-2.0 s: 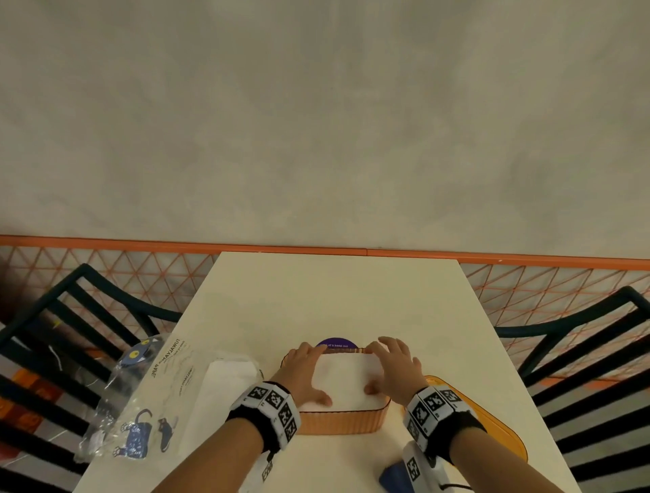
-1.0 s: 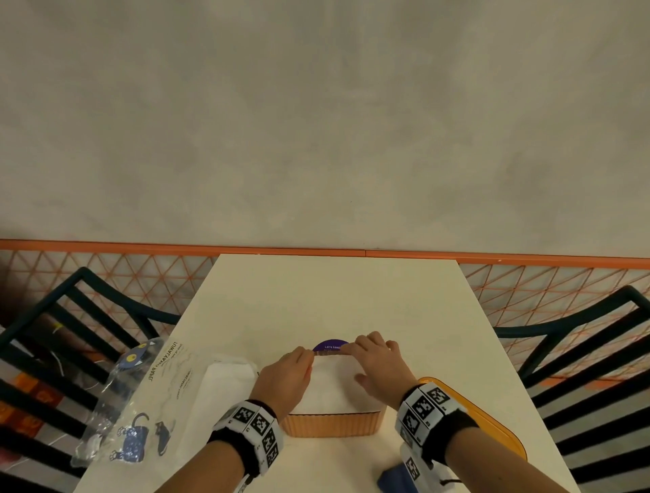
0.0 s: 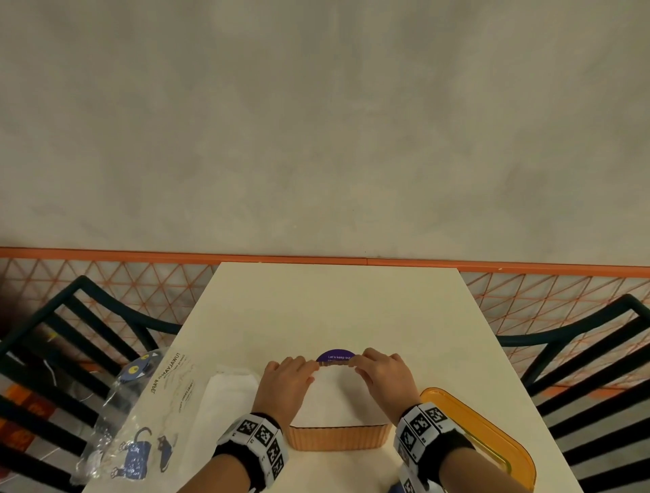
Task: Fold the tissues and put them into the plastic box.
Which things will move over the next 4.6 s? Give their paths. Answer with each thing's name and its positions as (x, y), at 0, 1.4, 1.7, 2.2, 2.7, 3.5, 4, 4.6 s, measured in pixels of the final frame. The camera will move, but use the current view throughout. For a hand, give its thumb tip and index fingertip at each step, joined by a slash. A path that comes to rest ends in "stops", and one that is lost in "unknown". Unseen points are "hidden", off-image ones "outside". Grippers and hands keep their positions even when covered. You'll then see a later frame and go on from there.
white folded tissues: (336, 398) (342, 395) (337, 394) (338, 393) (338, 393) (344, 394) (360, 401) (359, 402)
left hand: (311, 406)/(316, 390) (326, 402)/(315, 404) (301, 368)/(299, 370) (299, 376)/(302, 381) (297, 380)/(294, 386) (317, 404)/(311, 359) (364, 369)/(365, 366) (357, 387)/(363, 365)
right hand: (357, 391)/(351, 378) (368, 389)/(367, 385) (372, 372)/(371, 375) (370, 367)/(370, 366) (373, 393)/(375, 350) (384, 382)/(380, 368) (382, 384)/(376, 379) (377, 375)/(372, 372)

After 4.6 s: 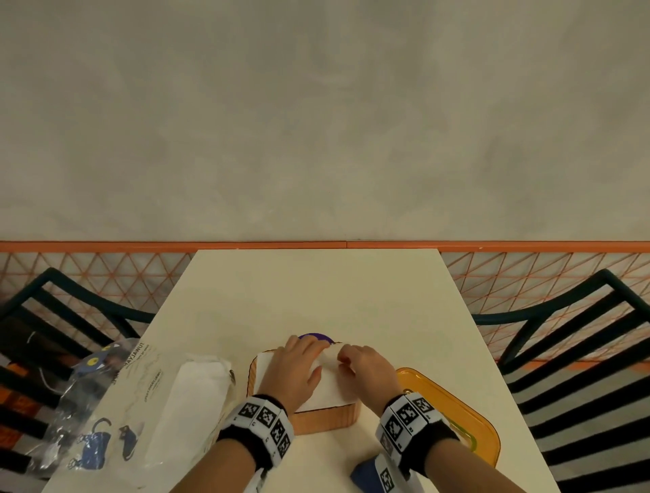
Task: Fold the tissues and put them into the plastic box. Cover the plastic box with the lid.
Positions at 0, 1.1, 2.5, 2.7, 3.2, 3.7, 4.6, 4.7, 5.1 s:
white folded tissues: (324, 385) (305, 378) (304, 377) (304, 376) (307, 376) (305, 375) stops
orange slotted plastic lid: (450, 416) (450, 416) (450, 416) (450, 416) (450, 416) (450, 416) (419, 396) (403, 370) (330, 352)
left hand: (322, 371)/(329, 349) (261, 402)/(280, 354) (275, 381)/(278, 376) (273, 382)/(276, 378) (271, 405)/(283, 368) (265, 437)/(280, 401) (259, 440)/(278, 400) (259, 440)/(277, 400) (265, 445)/(280, 404)
right hand: (343, 358)/(339, 356) (331, 399)/(331, 355) (336, 377)/(331, 378) (334, 373)/(334, 370) (330, 361)/(336, 359) (333, 366)/(337, 359) (409, 428)/(431, 360) (394, 404)/(416, 332) (342, 398)/(341, 307)

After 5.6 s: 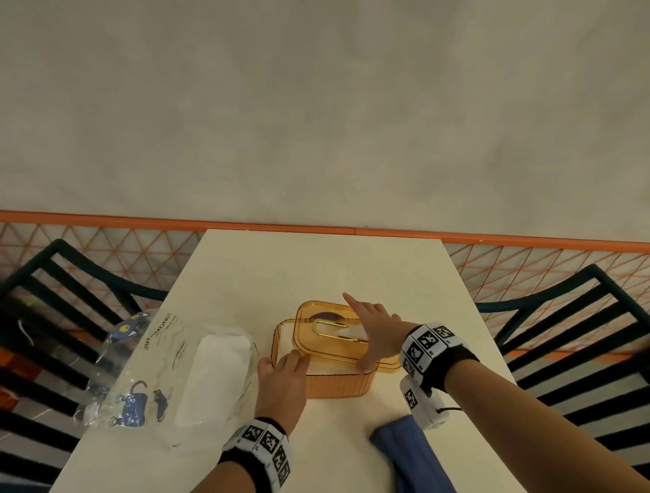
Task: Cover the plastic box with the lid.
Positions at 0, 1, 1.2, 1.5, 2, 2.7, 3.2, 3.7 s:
white folded tissues: (324, 353) (324, 353) (326, 343) (334, 342) (332, 338) (332, 341) (327, 340) (327, 335)
orange slotted plastic lid: (342, 333) (323, 348) (325, 352) stops
left hand: (295, 415)/(307, 381) (277, 340)/(277, 327) (307, 334)/(314, 321) (317, 330)/(317, 331) (314, 323)/(314, 324) (304, 339)/(305, 339) (298, 335)/(296, 332) (289, 322)/(286, 326)
right hand: (357, 370)/(344, 293) (325, 350)/(332, 304) (342, 336)/(343, 335) (350, 330)/(347, 328) (358, 334)/(355, 326) (360, 335)/(359, 338) (359, 334)/(358, 337) (367, 327)/(363, 329)

